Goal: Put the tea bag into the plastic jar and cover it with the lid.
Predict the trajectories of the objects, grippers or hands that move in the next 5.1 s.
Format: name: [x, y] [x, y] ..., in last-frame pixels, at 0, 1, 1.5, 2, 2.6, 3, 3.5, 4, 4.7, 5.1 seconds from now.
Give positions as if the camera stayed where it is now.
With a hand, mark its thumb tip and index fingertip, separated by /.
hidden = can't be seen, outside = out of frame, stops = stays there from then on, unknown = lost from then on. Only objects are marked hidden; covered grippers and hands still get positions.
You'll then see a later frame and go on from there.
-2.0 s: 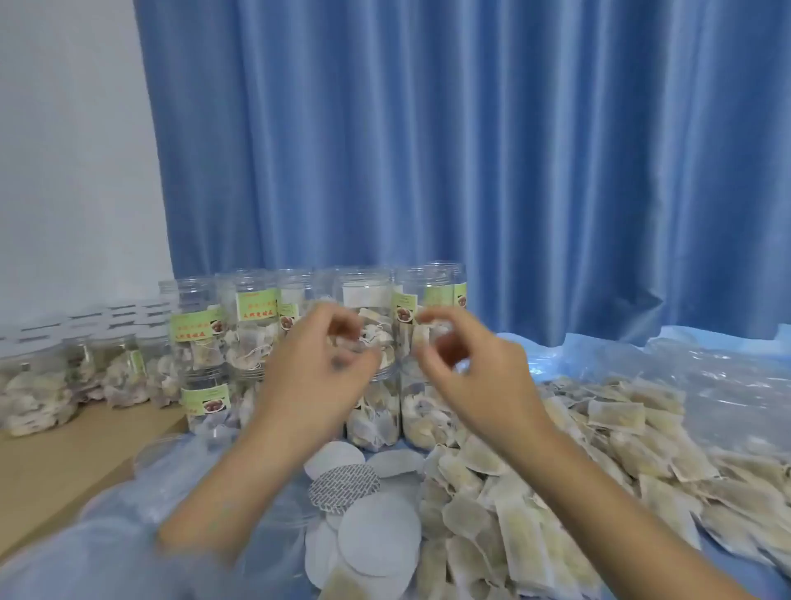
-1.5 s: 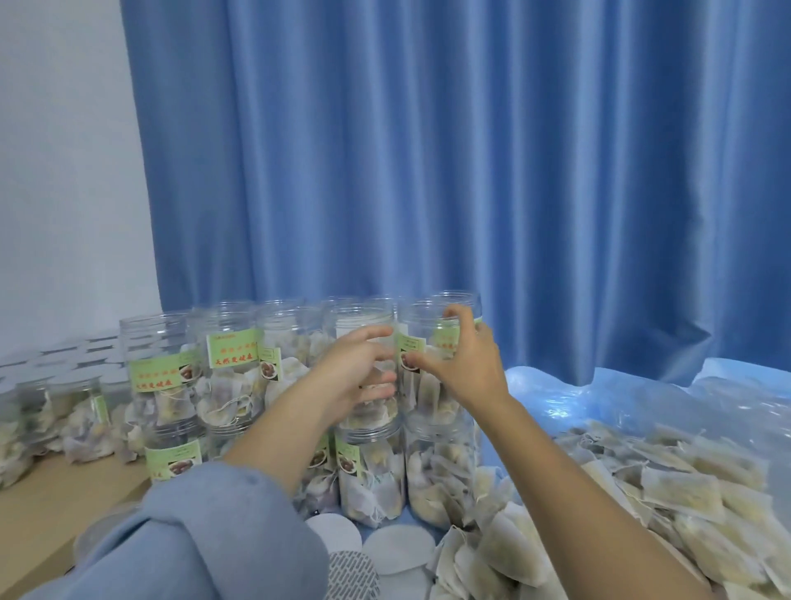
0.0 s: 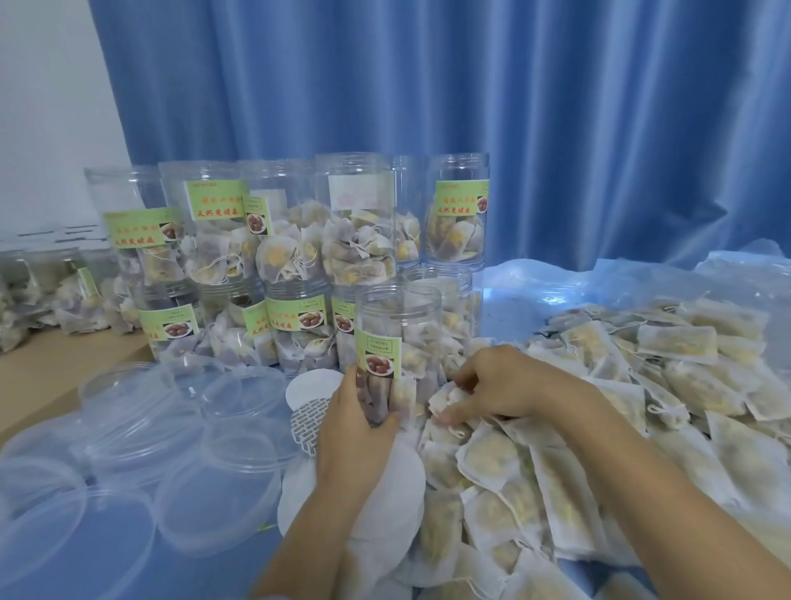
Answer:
clear plastic jar with green label: [398, 353] [394, 359] [380, 355] [380, 355] [380, 355] [380, 355] [380, 355] [380, 355] [380, 355] [398, 341]
clear plastic lid: [245, 393] [245, 393] [239, 390] [229, 376] [266, 390] [261, 359] [284, 362] [323, 355] [435, 249] [447, 270]
round white seal liner with printed side: [381, 489] [381, 489] [381, 489] [381, 489] [332, 499] [301, 327] [272, 359] [303, 362] [438, 250] [448, 268]
round white seal liner: hidden hidden hidden hidden [343, 495] [365, 443] [371, 457] stops
left hand: [403, 407]/[371, 363] [376, 407]/[362, 360] [277, 405]/[267, 384] [256, 382]/[212, 352] [238, 383]/[239, 383] [227, 361]/[246, 359] [271, 351]/[311, 329] [276, 332]/[284, 324] [441, 246]/[445, 252] [441, 348]/[341, 305]
right hand: [437, 421]/[469, 407] [404, 292]/[403, 287] [301, 447]/[328, 411] [306, 424]/[344, 412] [333, 465]/[350, 452] [366, 319]/[354, 345] [322, 355]/[315, 376] [318, 335]/[307, 335] [389, 298]/[443, 191] [413, 279]/[454, 221]

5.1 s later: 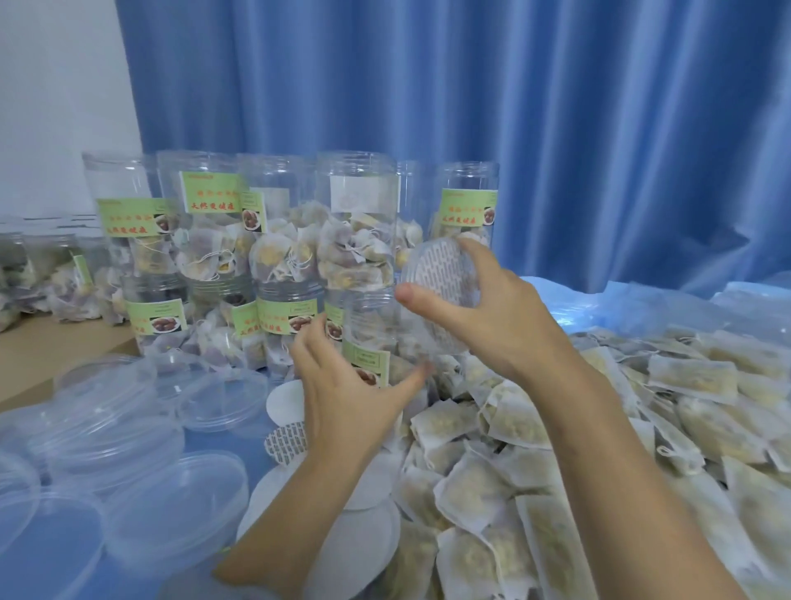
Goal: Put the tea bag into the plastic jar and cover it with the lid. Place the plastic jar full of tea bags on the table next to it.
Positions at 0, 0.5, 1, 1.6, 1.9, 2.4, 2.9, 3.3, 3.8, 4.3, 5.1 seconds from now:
clear plastic jar with green label: [386, 353] [395, 362] [388, 351] [387, 347] [390, 351] [372, 317] [113, 277] outside [12, 297] stops
clear plastic lid: [442, 280] [447, 295] [450, 339] [441, 334] [441, 330] [383, 275] [142, 226] outside [1, 249] stops
round white seal liner with printed side: [440, 277] [438, 293] [444, 338] [442, 333] [442, 326] [382, 271] [128, 218] outside [1, 245] stops
left hand: [431, 364]/[329, 310] [434, 404]/[361, 334] [404, 392]/[340, 320] [404, 384]/[339, 321] [412, 393]/[347, 330] [397, 361]/[351, 292] [19, 372]/outside outside outside outside [426, 307]/[416, 285]
right hand: [401, 287]/[454, 228] [392, 319]/[434, 242] [428, 404]/[383, 298] [405, 410]/[389, 271] [391, 368]/[402, 271] [315, 305]/[420, 213] outside outside outside outside [429, 289]/[431, 269]

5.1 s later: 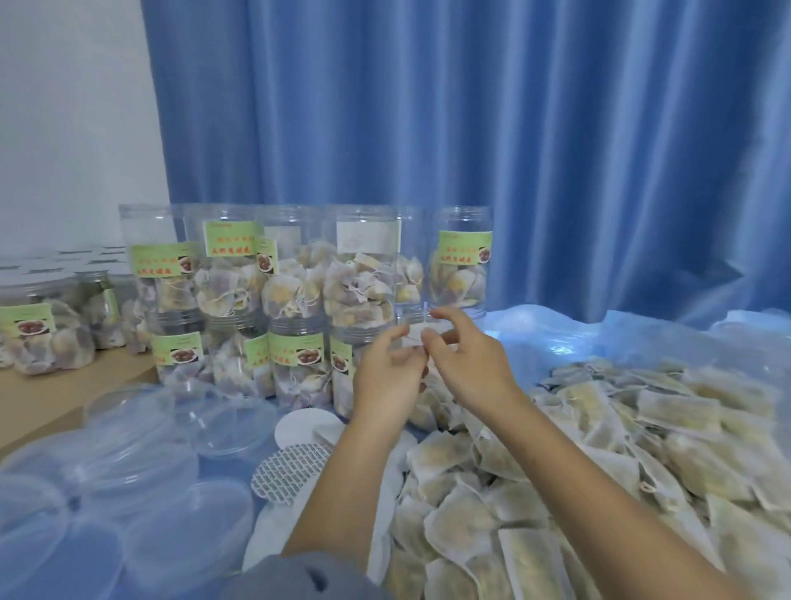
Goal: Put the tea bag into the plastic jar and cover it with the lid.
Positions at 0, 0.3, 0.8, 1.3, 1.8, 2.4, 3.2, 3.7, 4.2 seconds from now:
clear plastic jar with green and white labels: [433, 371] [431, 370] [405, 368] [367, 391] [364, 383] [394, 393] [385, 398] stops
white tea bag: hidden hidden [437, 456] [432, 457] [433, 373] [399, 412] hidden hidden hidden
round white seal liner with printed side: [289, 473] [289, 473] [289, 473] [289, 473] [289, 473] [289, 473] hidden hidden [211, 360]
clear plastic lid: [235, 427] [235, 427] [235, 427] [235, 427] [235, 427] [235, 427] [235, 427] [270, 389] [307, 350]
left hand: [422, 346]/[413, 325] [395, 393]/[387, 369] [437, 399]/[366, 328] [399, 435]/[329, 362] [406, 426]/[331, 358] [430, 449]/[364, 360] [259, 402]/[254, 390] unknown
right hand: [424, 330]/[427, 310] [429, 370]/[445, 323] [397, 357]/[426, 323] [412, 448]/[404, 404] [433, 360]/[423, 324] [390, 411]/[398, 394] [315, 390]/[303, 371] unknown

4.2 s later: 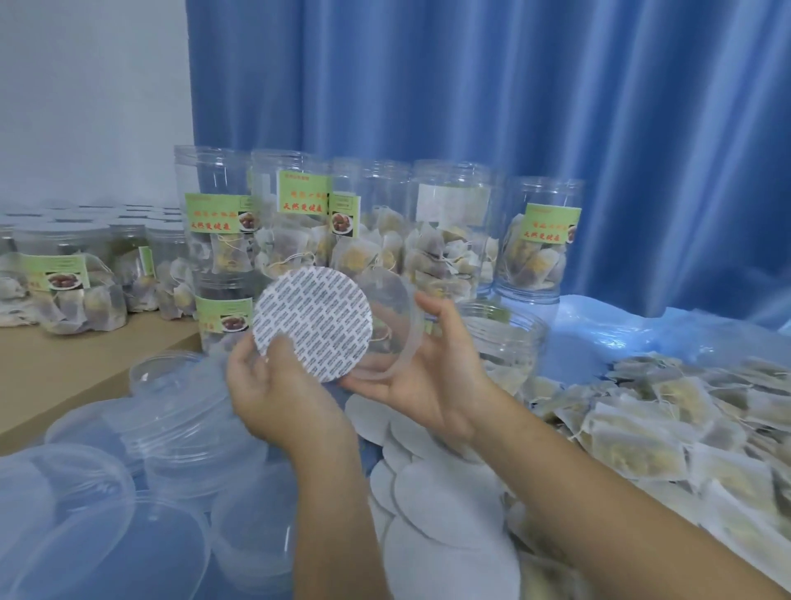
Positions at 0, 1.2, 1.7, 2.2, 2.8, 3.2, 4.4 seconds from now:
clear plastic jar with green and white labels: [497, 361] [497, 361] [490, 394] [492, 395] [475, 351] [469, 368] [465, 374]
round white seal liner with printed side: [313, 324] [542, 263] [494, 295] [502, 317] [598, 277] [595, 330] [577, 358]
clear plastic lid: [374, 324] [467, 272] [474, 302] [485, 323] [529, 288] [541, 335] [543, 359]
left hand: [284, 333]/[261, 314] [470, 250]/[479, 249] [467, 367]/[429, 318] [446, 390]/[451, 347] [413, 336]/[406, 315] [409, 348]/[394, 326] [405, 348]/[383, 323]
right hand: [400, 298]/[346, 306] [474, 325]/[519, 181] [473, 316]/[472, 267] [483, 350]/[477, 285] [538, 343]/[535, 226] [574, 398]/[529, 268] [573, 317]/[521, 329]

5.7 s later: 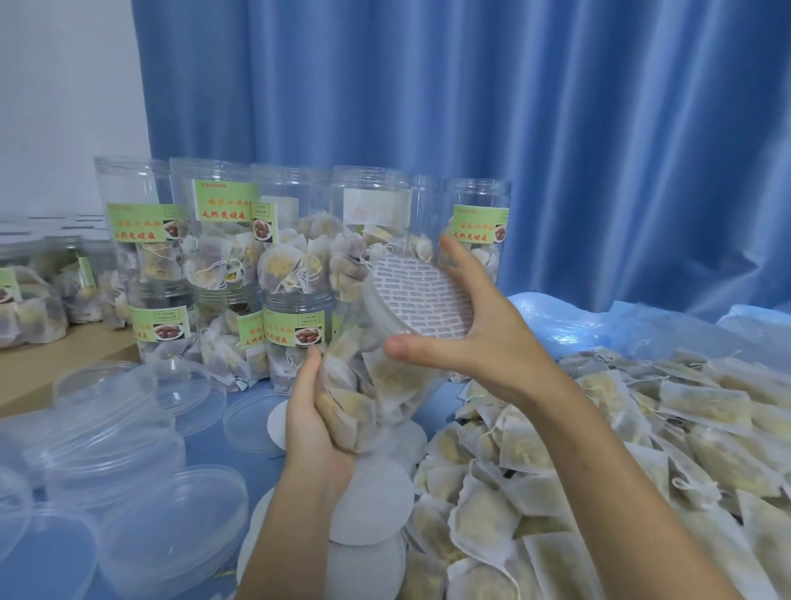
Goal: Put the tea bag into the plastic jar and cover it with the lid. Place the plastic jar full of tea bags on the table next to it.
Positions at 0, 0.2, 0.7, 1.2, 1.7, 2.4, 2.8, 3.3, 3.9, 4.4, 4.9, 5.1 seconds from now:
clear plastic jar with green and white labels: [383, 365] [403, 334] [330, 331] outside outside [67, 299] stops
round white seal liner with printed side: [423, 298] [437, 268] [342, 262] outside outside [55, 245] stops
clear plastic lid: [419, 302] [436, 272] [341, 268] outside outside [55, 250] stops
clear plastic jar with green and white labels: [368, 230] [368, 230] [368, 230] [368, 230] [368, 230] [368, 230] [368, 230] [368, 230] [370, 238] [382, 292] [370, 392] [371, 389]
left hand: [323, 342]/[361, 338] [351, 335]/[350, 284] [336, 398]/[290, 230] outside outside [7, 322]/[39, 276] [274, 285]/[290, 256] [368, 299]/[367, 271] [295, 287]/[306, 292] [386, 335]/[316, 255] [394, 432]/[353, 339] [400, 428]/[348, 333]
right hand: [378, 362]/[426, 231] [393, 324]/[450, 214] [302, 387]/[382, 170] outside outside [21, 308]/[32, 265] [287, 267]/[280, 225] [392, 289]/[394, 238] [338, 224]/[396, 164] [343, 302]/[410, 217] [389, 377]/[413, 310] [421, 442]/[422, 432]

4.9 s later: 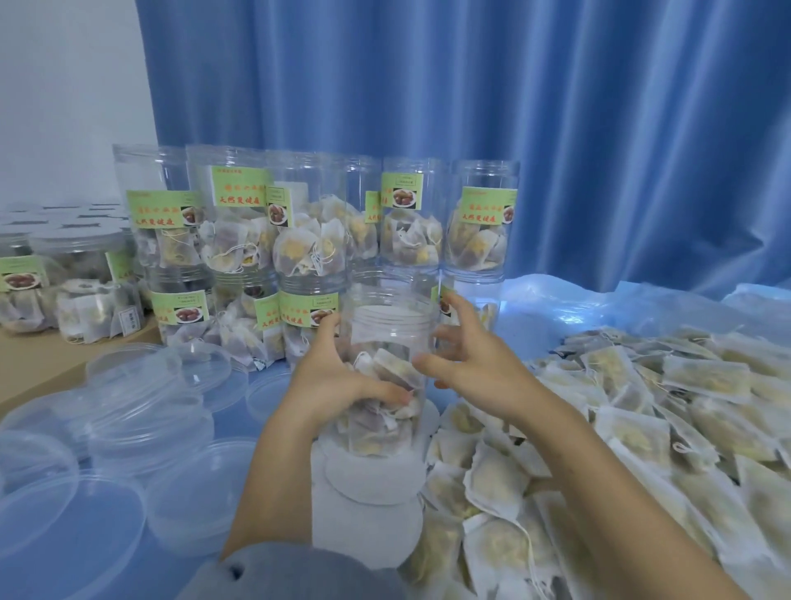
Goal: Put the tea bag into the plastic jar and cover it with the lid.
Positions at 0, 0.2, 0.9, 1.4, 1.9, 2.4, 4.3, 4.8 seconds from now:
clear plastic jar with green and white labels: [386, 369] [386, 366] [393, 367] [402, 370] [284, 339] [327, 349] [327, 356] [327, 356]
white tea bag: [460, 418] [467, 420] [452, 325] [401, 369] hidden hidden hidden hidden
round white seal liner with printed side: hidden hidden hidden hidden [381, 429] [408, 415] [242, 457] [283, 384]
clear plastic lid: [208, 495] [208, 495] [208, 495] [208, 495] [208, 495] [208, 495] hidden [286, 385]
left hand: [412, 402]/[368, 318] [417, 399]/[364, 312] [425, 399]/[367, 314] [428, 428]/[369, 314] [352, 376]/[240, 307] [371, 393]/[297, 333] unknown
right hand: [405, 352]/[427, 289] [436, 413]/[437, 404] [446, 308]/[463, 292] [412, 301]/[431, 236] [351, 438]/[367, 413] [399, 409]/[407, 393] [222, 448]/[236, 395] [227, 445]/[287, 301]

